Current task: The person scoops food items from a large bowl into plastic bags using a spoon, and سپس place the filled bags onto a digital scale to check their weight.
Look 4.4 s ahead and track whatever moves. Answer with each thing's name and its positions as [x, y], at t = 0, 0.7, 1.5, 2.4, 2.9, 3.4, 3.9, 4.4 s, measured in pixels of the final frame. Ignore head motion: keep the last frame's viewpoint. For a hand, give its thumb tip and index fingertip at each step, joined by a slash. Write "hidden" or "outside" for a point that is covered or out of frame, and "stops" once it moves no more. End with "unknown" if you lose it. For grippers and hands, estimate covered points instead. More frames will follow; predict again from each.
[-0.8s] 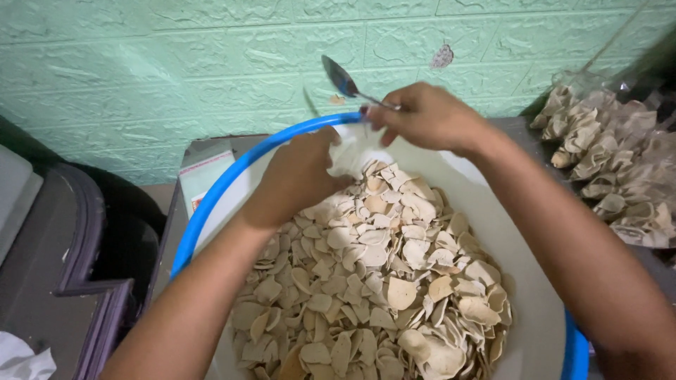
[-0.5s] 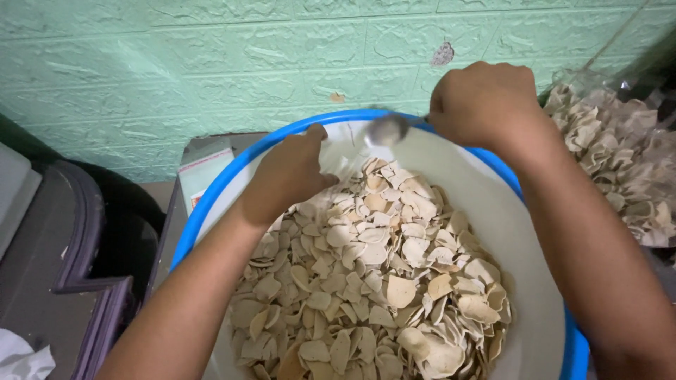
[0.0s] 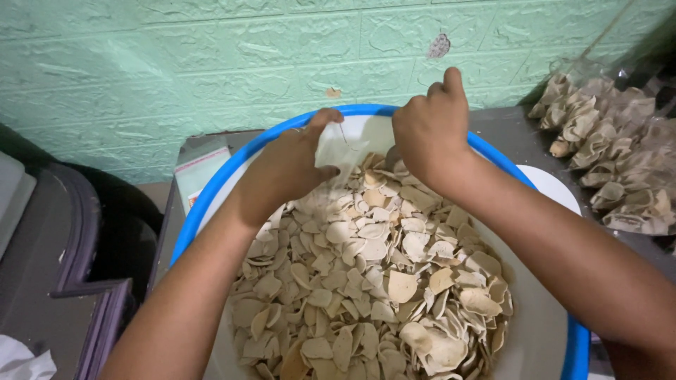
metal spoon: [395, 156] [382, 196] [367, 241] [411, 150] [402, 139] [374, 162] [397, 133] [385, 205]
clear plastic bag: [342, 164] [338, 182] [338, 193] [336, 195] [336, 206] [332, 213] [325, 205] [330, 204]
spoonful of beige crackers: hidden hidden [388, 252] [395, 178] [385, 163] [341, 215] [330, 205] [332, 208]
left hand: [332, 175]/[336, 126] [333, 175]/[320, 155] [340, 177]/[339, 175] [337, 173]/[337, 177] [349, 183]/[351, 188] [351, 185]/[353, 189] [337, 178]/[338, 181] [335, 176]/[331, 179]
right hand: [423, 133]/[422, 150] [408, 161]/[414, 161] [390, 220]/[392, 212] [409, 133]/[446, 143] [406, 120]/[445, 129] [383, 136]/[419, 139] [413, 108]/[454, 116] [398, 181]/[409, 165]

